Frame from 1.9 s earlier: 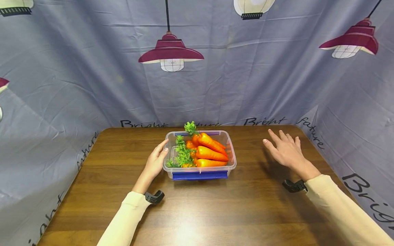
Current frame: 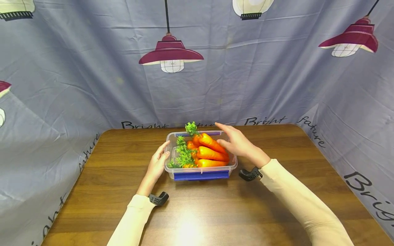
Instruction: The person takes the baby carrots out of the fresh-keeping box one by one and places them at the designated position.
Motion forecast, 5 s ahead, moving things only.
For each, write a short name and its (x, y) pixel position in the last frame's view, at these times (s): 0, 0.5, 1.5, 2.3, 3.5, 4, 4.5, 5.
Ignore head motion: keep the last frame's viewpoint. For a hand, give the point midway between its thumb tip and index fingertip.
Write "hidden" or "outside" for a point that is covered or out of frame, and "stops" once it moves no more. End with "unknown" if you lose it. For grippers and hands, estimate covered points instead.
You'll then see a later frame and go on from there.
orange toy carrot with green top: (211, 143) (209, 142) (208, 142) (232, 127) (249, 156) (250, 158) (249, 158) (242, 160)
right hand: (220, 132) (210, 139) (210, 139) (236, 116) (253, 146) stops

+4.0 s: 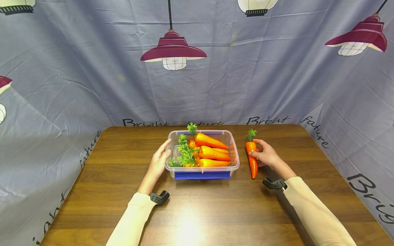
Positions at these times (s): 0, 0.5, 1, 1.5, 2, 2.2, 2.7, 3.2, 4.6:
orange toy carrot with green top: (252, 158) (251, 158) (244, 159) (244, 159) (248, 158) (246, 158) (244, 157) stops
right hand: (256, 148) (256, 148) (256, 148) (254, 148) (254, 148) (251, 149) (250, 148) (250, 136) (209, 152)

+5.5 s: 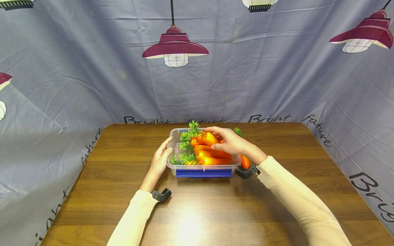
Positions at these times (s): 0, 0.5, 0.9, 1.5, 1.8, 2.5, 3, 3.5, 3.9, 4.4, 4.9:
orange toy carrot with green top: (214, 141) (231, 133) (249, 136) (256, 151) (255, 154) (251, 155) (249, 155) (250, 155) (243, 146) stops
right hand: (212, 138) (230, 119) (249, 122) (258, 140) (257, 142) (253, 144) (252, 145) (253, 145) (257, 136) (238, 126) (213, 130)

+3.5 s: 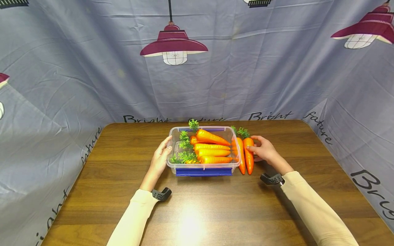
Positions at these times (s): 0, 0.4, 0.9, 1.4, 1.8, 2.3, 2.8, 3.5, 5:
orange toy carrot with green top: (249, 154) (241, 146) stops
orange toy carrot with green top: (211, 137) (211, 137) (211, 137) (211, 137) (202, 137) (202, 139) (203, 140) (202, 143) (243, 136)
right hand: (253, 143) (257, 134) (238, 124) (213, 128) (206, 132) (206, 136) (206, 138) (205, 142) (247, 125)

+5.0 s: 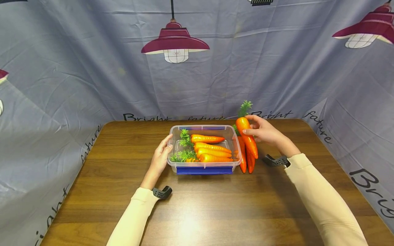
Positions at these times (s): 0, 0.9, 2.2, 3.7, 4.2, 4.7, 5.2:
orange toy carrot with green top: (247, 135) (265, 148) (260, 152) stops
right hand: (247, 124) (268, 138) (267, 143) stops

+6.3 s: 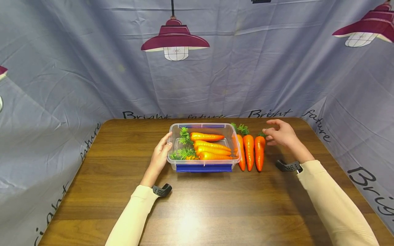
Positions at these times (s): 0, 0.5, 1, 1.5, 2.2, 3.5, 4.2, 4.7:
yellow-orange toy carrot with green top: (210, 145) (210, 145) (210, 145) (206, 145) (204, 143) (210, 138) (232, 129) (254, 135)
right hand: (268, 127) (232, 124) (210, 138) (206, 143) (205, 142) (213, 128) (238, 118) (260, 123)

